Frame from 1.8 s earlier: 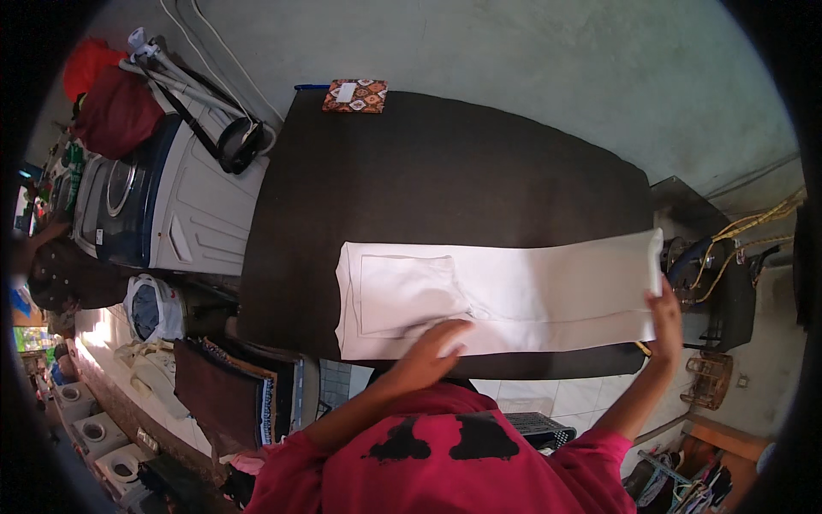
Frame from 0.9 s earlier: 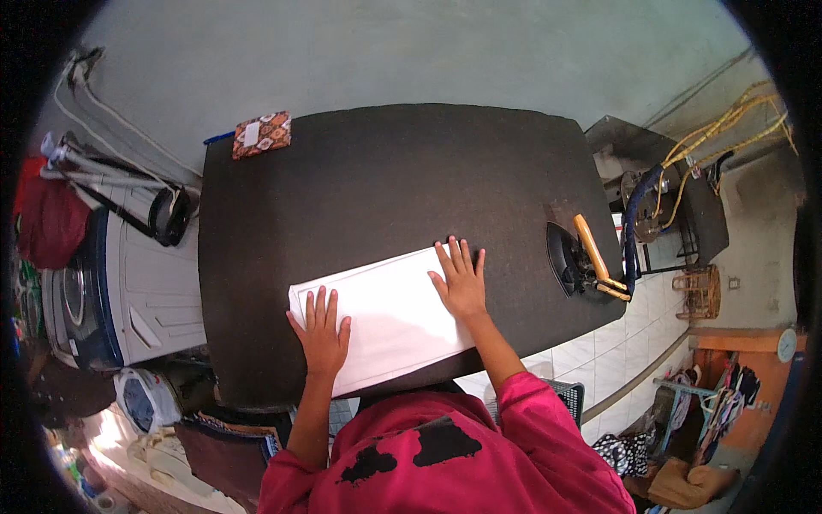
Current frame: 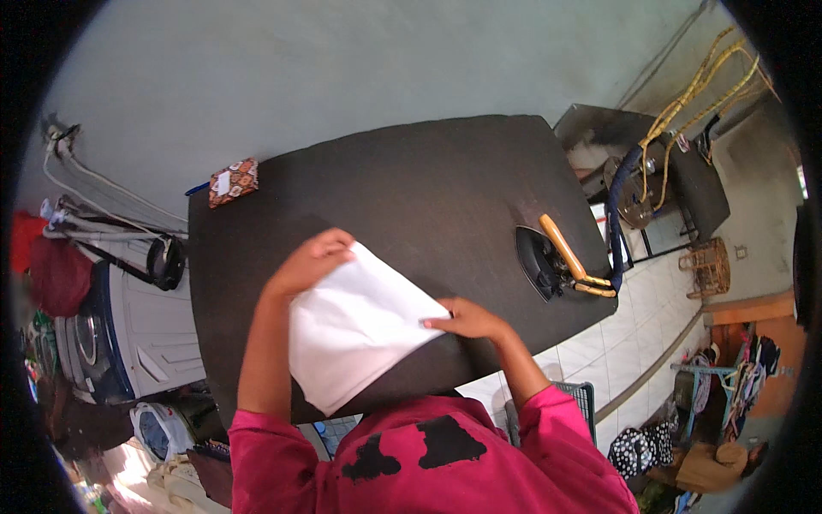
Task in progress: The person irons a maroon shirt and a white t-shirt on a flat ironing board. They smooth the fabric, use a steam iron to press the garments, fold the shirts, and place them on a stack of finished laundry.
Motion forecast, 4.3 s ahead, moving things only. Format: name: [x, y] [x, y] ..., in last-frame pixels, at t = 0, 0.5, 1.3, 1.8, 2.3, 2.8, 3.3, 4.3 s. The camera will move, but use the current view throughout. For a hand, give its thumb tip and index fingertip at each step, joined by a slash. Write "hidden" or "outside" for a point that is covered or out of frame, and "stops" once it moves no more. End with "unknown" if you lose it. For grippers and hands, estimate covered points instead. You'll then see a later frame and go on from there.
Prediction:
plain white t-shirt: [357, 324] [281, 243] [355, 295] [383, 300] [384, 300] [382, 301] [374, 272] [377, 305]
black steam iron with orange handle: [546, 260] [546, 260] [546, 260] [546, 260] [542, 257] [459, 287] [318, 330] [351, 255]
left hand: [350, 258]/[350, 249] [205, 320]/[199, 300] [367, 388]/[361, 387] [418, 390]/[410, 383] [376, 387]/[376, 373] [300, 305]/[300, 306] [297, 304]/[293, 302] [340, 303]/[323, 280]
right hand: [425, 320]/[422, 308] [381, 243]/[342, 229] [445, 314]/[451, 307] [475, 291]/[485, 275] [546, 238]/[568, 222] [456, 265]/[479, 247] [326, 334]/[337, 313] [367, 231]/[389, 227]

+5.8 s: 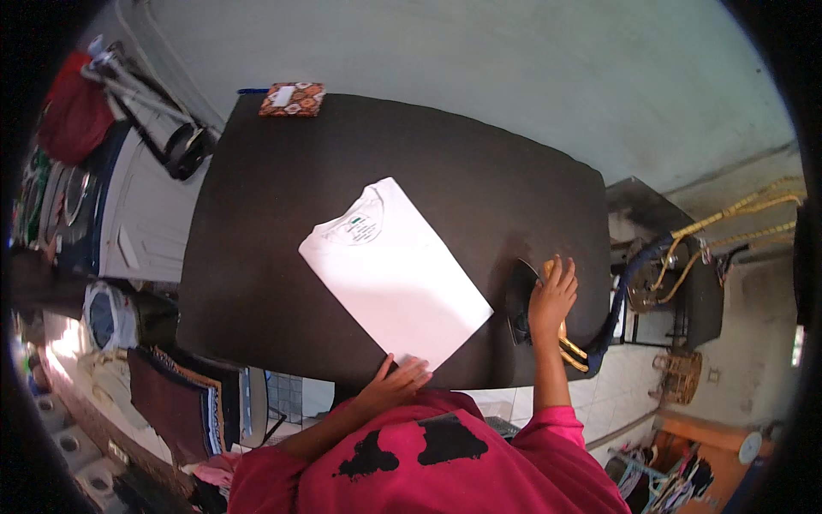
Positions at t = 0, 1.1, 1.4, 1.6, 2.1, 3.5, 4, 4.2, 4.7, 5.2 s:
plain white t-shirt: [394, 276] [245, 369] [162, 399] [175, 396] [174, 389] [173, 389] [171, 396] [176, 383] [165, 405] [165, 405]
left hand: [414, 389]/[423, 365] [238, 409]/[222, 385] [167, 439]/[159, 426] [173, 432]/[168, 421] [171, 427]/[170, 417] [173, 427]/[178, 422] [207, 443]/[208, 442] [221, 445]/[221, 446] [339, 425]/[347, 418] [352, 464]/[355, 456]
right hand: [533, 274]/[551, 260] [257, 355]/[256, 335] [163, 381]/[157, 369] [170, 375]/[168, 366] [173, 366]/[173, 354] [165, 353]/[168, 341] [201, 368]/[193, 356] [200, 359]/[192, 347] [183, 423]/[163, 414] [177, 423]/[161, 419]

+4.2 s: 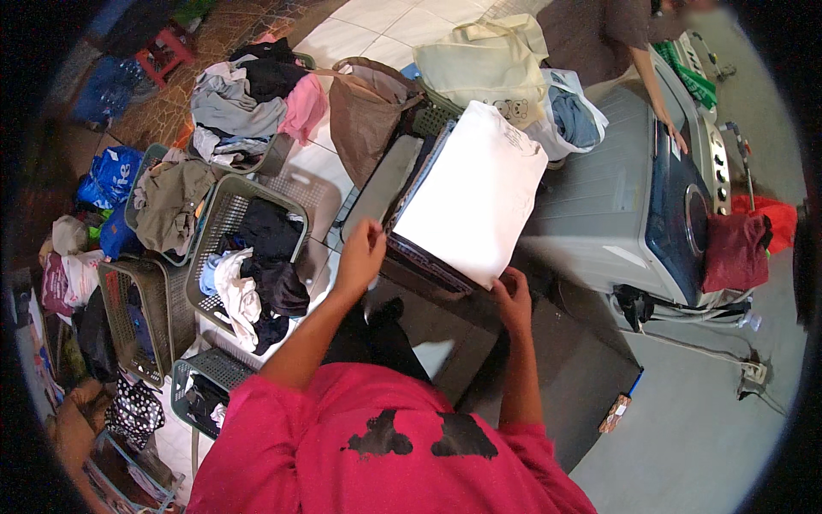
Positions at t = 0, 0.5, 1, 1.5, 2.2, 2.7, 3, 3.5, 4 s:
white t-shirt with blue lettering: [238, 294] [238, 294] [238, 294] [239, 292] [305, 331] [314, 386] [310, 360] [256, 360] [438, 485]
black garment with small print: [280, 293] [280, 293] [280, 293] [280, 293] [288, 318] [302, 323] [305, 346] [228, 298] hidden
left hand: [388, 241]/[383, 234] [374, 393]/[371, 390] [307, 367]/[311, 364] [250, 314]/[252, 320] [266, 337]/[265, 351] [268, 349]/[270, 341] [275, 390]/[279, 376] [214, 347]/[203, 328] [329, 379]/[340, 360]
right hand: [498, 279]/[509, 267] [435, 194]/[456, 163] [444, 193]/[457, 166] [286, 301]/[296, 293] [356, 370]/[368, 354] [328, 386]/[328, 354] [307, 390]/[301, 365] [280, 380]/[281, 352] outside

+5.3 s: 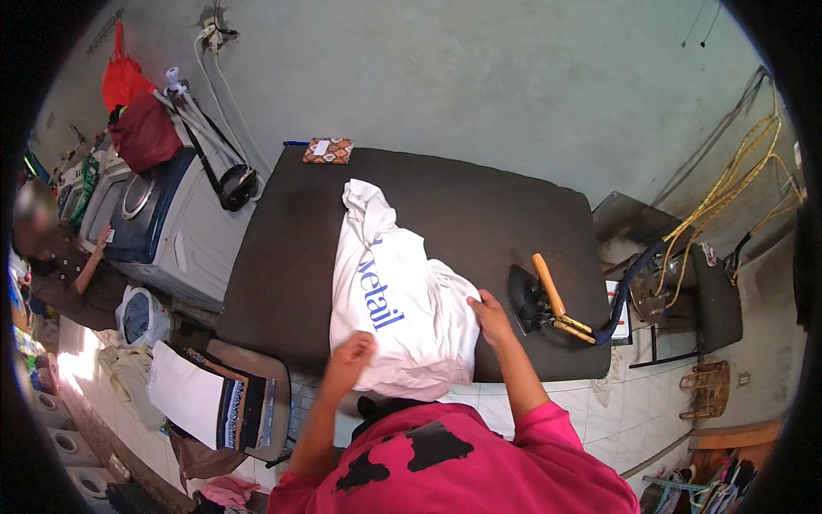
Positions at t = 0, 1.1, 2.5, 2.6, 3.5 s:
white t-shirt with blue lettering: [396, 302] [276, 306] [345, 123] [342, 110] [417, 90]
left hand: [387, 353]/[386, 348] [236, 319]/[239, 315] [65, 153]/[67, 123] [65, 142]/[65, 112] [100, 77]/[108, 69]
right hand: [465, 300]/[465, 297] [315, 211]/[323, 208] [708, 67]/[693, 58] [731, 71]/[710, 61] [712, 66]/[695, 49]

